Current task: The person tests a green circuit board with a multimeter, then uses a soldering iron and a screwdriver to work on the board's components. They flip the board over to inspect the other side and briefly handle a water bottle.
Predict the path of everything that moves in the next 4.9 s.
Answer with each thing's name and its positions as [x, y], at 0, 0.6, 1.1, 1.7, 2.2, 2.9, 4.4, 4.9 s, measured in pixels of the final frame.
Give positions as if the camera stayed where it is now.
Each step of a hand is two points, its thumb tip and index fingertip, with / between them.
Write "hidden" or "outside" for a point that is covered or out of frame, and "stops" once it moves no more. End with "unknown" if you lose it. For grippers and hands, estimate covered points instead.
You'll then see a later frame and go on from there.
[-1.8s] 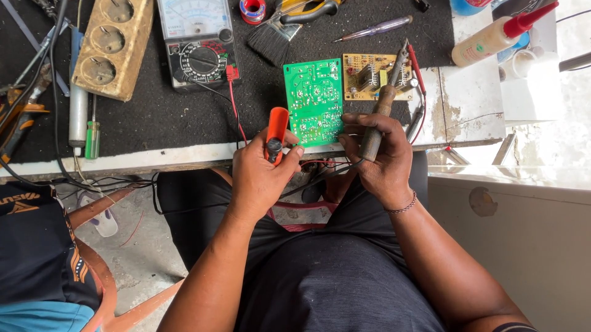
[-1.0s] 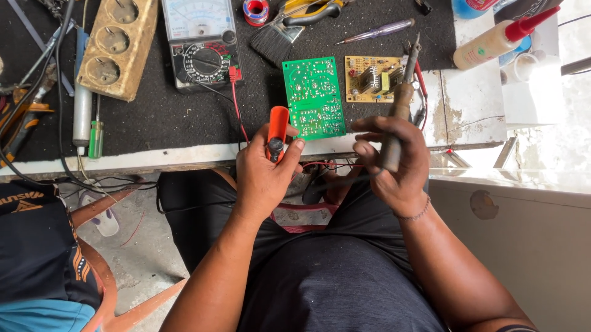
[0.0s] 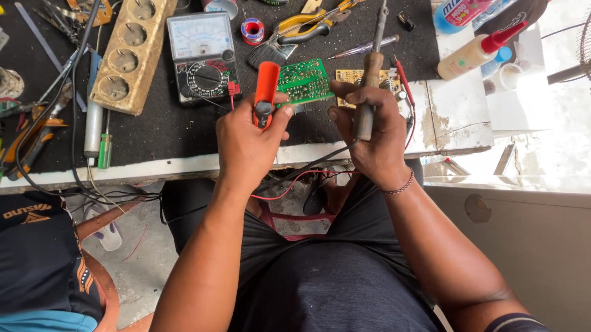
green circuit board: [303, 83] [316, 55] [313, 93] [303, 102] [308, 103] [298, 96] stops
red desoldering pump: [264, 104] [281, 39] [285, 115] [262, 139] [269, 144] [225, 114] [234, 88] [237, 88]
wooden-handled soldering iron: [372, 66] [389, 68] [405, 98] [431, 131] [392, 135] [362, 175] [343, 176] [349, 177]
left hand: [288, 110]/[286, 101] [301, 49]/[298, 49] [302, 128]/[293, 113] [283, 138]/[273, 125] [293, 138]/[281, 113] [241, 119]/[239, 99] [246, 84]/[251, 80] [251, 84]/[255, 83]
right hand: [335, 110]/[355, 100] [338, 112]/[364, 98] [359, 139]/[387, 123] [406, 178]/[419, 157] [382, 168]/[388, 148] [370, 210]/[370, 177] [347, 209]/[347, 180] [353, 210]/[354, 180]

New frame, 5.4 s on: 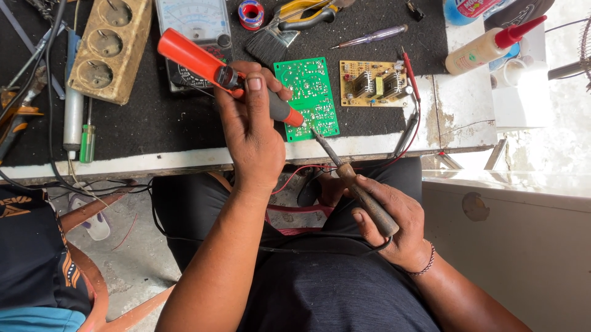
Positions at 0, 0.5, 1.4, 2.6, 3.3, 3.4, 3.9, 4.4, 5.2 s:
red desoldering pump: [237, 83] [244, 83] [286, 85] [213, 111] [277, 123] [275, 126] [279, 143] [278, 141] [261, 131]
wooden-handled soldering iron: [352, 179] [352, 179] [352, 179] [370, 183] [371, 181] [370, 181] [388, 146] [364, 185] [364, 178]
left hand: [253, 80]/[258, 77] [263, 84]/[258, 68] [311, 95]/[310, 87] [200, 98]/[229, 110] [296, 125]/[275, 104] [296, 124]/[280, 105] [306, 139]/[282, 114] [304, 137]/[282, 115] [275, 125]/[264, 116]
right hand: [356, 213]/[360, 181] [356, 214]/[359, 182] [356, 214]/[359, 180] [372, 218]/[378, 184] [369, 216]/[377, 181] [369, 217]/[376, 182] [372, 181]/[380, 155] [366, 216]/[370, 183] [367, 210]/[372, 175]

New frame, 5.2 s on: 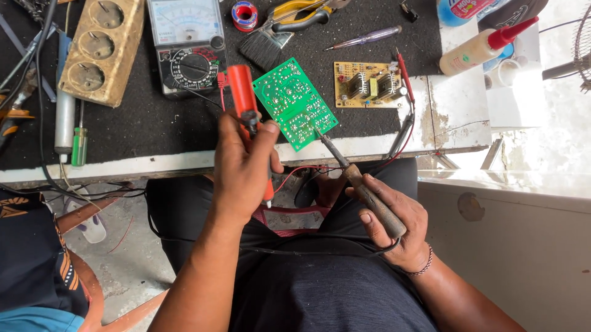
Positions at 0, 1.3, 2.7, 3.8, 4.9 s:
red desoldering pump: [253, 134] [250, 76] [256, 71] [258, 72] [299, 84]
left hand: [267, 127]/[257, 119] [270, 74]/[270, 66] [276, 71]/[276, 62] [280, 72]/[279, 60] [324, 96]/[324, 78]

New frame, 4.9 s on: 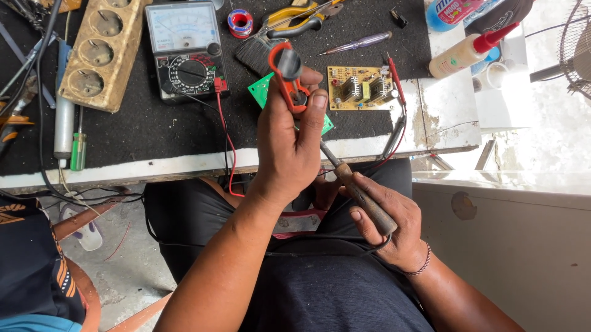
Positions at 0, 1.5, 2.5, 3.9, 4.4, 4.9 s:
red desoldering pump: [293, 88] [174, 129] [259, 146] outside outside outside
wooden-handled soldering iron: [350, 179] [365, 180] [363, 181] outside outside outside
left hand: [317, 99]/[316, 82] [147, 115]/[176, 113] [284, 148]/[268, 141] outside outside outside
right hand: [354, 212]/[358, 178] [364, 217]/[374, 181] [363, 215]/[371, 180] [322, 215]/[314, 179] [347, 209]/[344, 178] [390, 152]/[397, 120]

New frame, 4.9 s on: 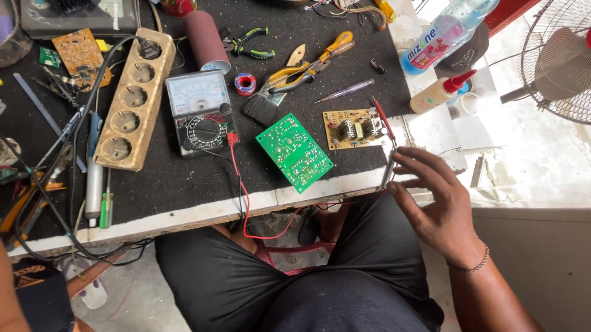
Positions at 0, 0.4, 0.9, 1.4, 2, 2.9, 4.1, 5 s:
red desoldering pump: outside outside [175, 170] [196, 185] [165, 155] [168, 174] stops
clear tester screwdriver: [345, 91] [345, 91] [345, 91] [338, 95] [387, 89] [355, 190] [349, 195] [347, 195]
left hand: [50, 48]/[34, 59] outside [193, 157]/[179, 146] [211, 178]/[188, 163] [181, 154]/[153, 133] [323, 199]/[293, 136] [320, 186]/[286, 138] [318, 188]/[289, 138]
right hand: [393, 185]/[394, 157] [402, 190]/[403, 163] [386, 124]/[383, 106] [338, 98]/[333, 94] [379, 95]/[378, 83] [357, 202]/[349, 181] [343, 200]/[330, 177] [342, 199]/[329, 180]

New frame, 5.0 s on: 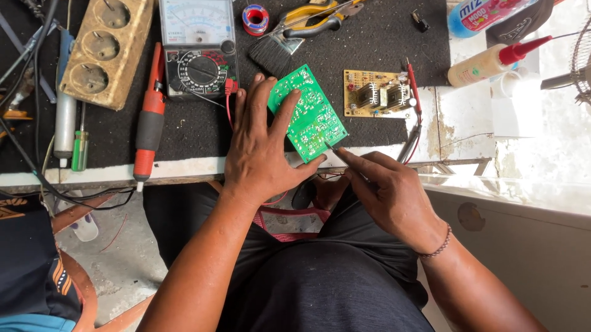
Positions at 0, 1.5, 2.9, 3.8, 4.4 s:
clear tester screwdriver: [356, 170] [357, 166] [439, 142] [381, 123] [377, 122]
right hand: [350, 174]/[339, 150] [348, 169]/[337, 142] [412, 182]/[408, 128] [356, 130]/[364, 122] [355, 129]/[361, 124]

